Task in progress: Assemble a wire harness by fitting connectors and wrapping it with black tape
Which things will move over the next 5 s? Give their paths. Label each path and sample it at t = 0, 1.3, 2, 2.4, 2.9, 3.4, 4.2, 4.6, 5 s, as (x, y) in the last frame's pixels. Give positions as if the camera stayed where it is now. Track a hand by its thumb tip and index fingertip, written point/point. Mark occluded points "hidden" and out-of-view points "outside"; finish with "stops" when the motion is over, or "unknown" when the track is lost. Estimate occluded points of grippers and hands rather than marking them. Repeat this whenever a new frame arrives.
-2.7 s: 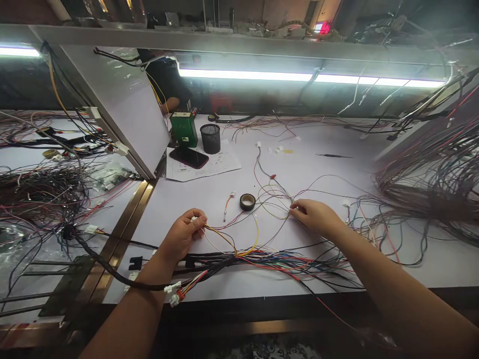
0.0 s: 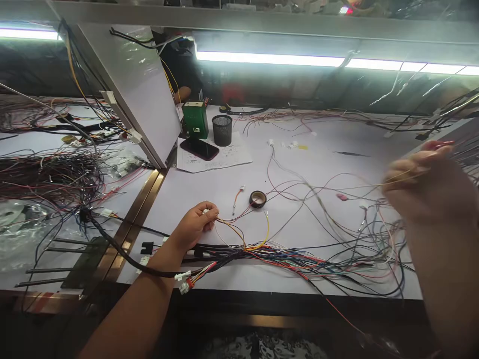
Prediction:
left hand: (218, 211)/(215, 215) (215, 207)/(212, 206) (216, 206)/(217, 199) (218, 209)/(220, 206) (222, 214)/(227, 212) (225, 218)/(229, 215) (228, 218)/(231, 217) (223, 216)/(227, 215) (222, 219)/(226, 216)
right hand: (383, 157)/(373, 163) (266, 202)/(261, 199) (262, 216)/(265, 214) (232, 217)/(234, 220) (236, 222)/(237, 227) (232, 220)/(234, 224) (234, 216)/(237, 222) (267, 209)/(265, 208) (264, 209)/(261, 210)

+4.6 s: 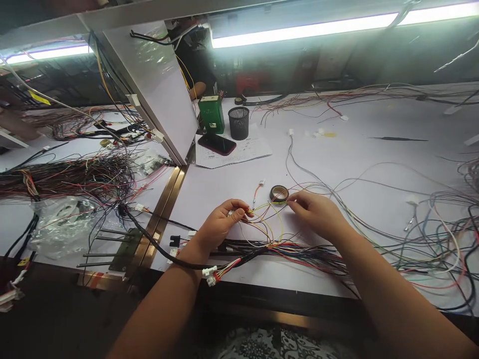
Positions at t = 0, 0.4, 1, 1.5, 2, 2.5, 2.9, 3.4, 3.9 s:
left hand: (243, 211)/(247, 209) (243, 213)/(246, 211) (241, 214)/(245, 211) (239, 207)/(242, 208) (241, 204)/(247, 197) (240, 204)/(239, 206) (241, 204)/(240, 206) (242, 207)/(241, 206) (243, 208)/(241, 210)
right hand: (289, 203)/(287, 202) (286, 204)/(283, 204) (286, 207)/(280, 204) (291, 216)/(281, 216) (263, 223)/(270, 236) (260, 215)/(250, 207) (267, 224)/(267, 221) (257, 213)/(255, 205) (257, 215)/(255, 218)

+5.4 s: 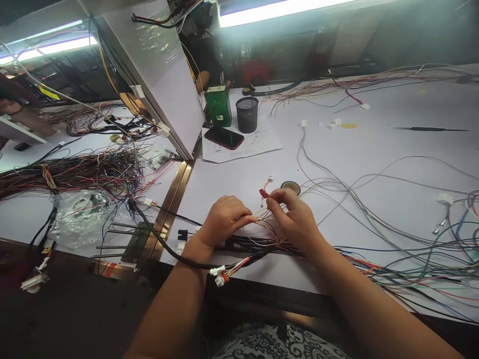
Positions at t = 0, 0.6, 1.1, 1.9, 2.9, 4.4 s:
multicolored wire harness with connectors: (275, 245) (272, 242) (270, 241) (268, 247) (264, 249) (266, 241)
left hand: (257, 221)/(253, 219) (259, 219)/(256, 214) (248, 198)/(256, 204) (251, 204)/(252, 212) (241, 198)/(242, 207) (237, 196)/(237, 207)
right hand: (269, 200)/(268, 202) (264, 207)/(262, 209) (258, 213)/(258, 218) (254, 210)/(255, 216) (254, 222)/(255, 233) (260, 227)/(272, 244)

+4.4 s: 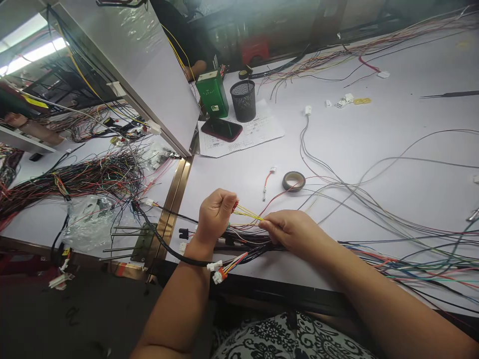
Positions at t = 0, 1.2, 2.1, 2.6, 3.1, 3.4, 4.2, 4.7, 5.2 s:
multicolored wire harness with connectors: (268, 239) (276, 244) (277, 243) (276, 244) (274, 247) (275, 246) (275, 246) (274, 247) (271, 240)
roll of black tape: (293, 182) (294, 181) hidden hidden (295, 267) (290, 210) (277, 202) (275, 215) (277, 210)
left hand: (234, 194)/(235, 205) (262, 212)/(265, 214) (261, 211)/(263, 215) (260, 212)/(262, 215) (260, 213)/(262, 215) (260, 212)/(263, 214) (260, 210)/(263, 213) (260, 222)/(268, 216) (265, 219)/(265, 216)
right hand: (261, 224)/(275, 241) (309, 186)/(297, 176) unknown

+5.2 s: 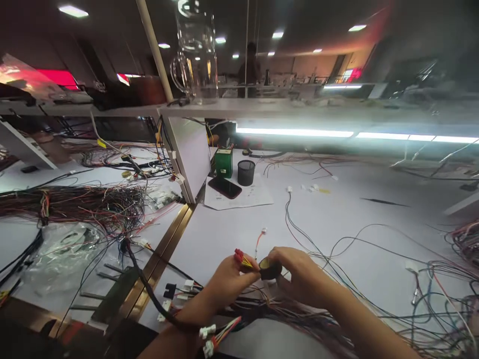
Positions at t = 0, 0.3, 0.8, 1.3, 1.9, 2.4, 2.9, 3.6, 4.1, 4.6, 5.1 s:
multicolored wire harness with connectors: (265, 300) (261, 301) (255, 300) (252, 285) (257, 293) (253, 293) (253, 297) (270, 302) (272, 300) (276, 298) (267, 300)
roll of black tape: (270, 268) (264, 263) (256, 271) (255, 291) (254, 289) (254, 287) (261, 285) (267, 292) (290, 287) (269, 283) (260, 277)
left hand: (261, 275)/(260, 272) (261, 278)/(261, 278) (261, 281)/(262, 280) (258, 264)/(258, 265) (263, 277)/(267, 277) (262, 266)/(263, 275) (259, 260)/(262, 271) (290, 274)/(290, 281) (275, 258)/(279, 266) (303, 275)/(304, 275) (293, 271)/(283, 277)
right hand: (287, 277)/(271, 270) (276, 279)/(264, 265) (260, 282)/(253, 259) (259, 290)/(250, 279) unknown

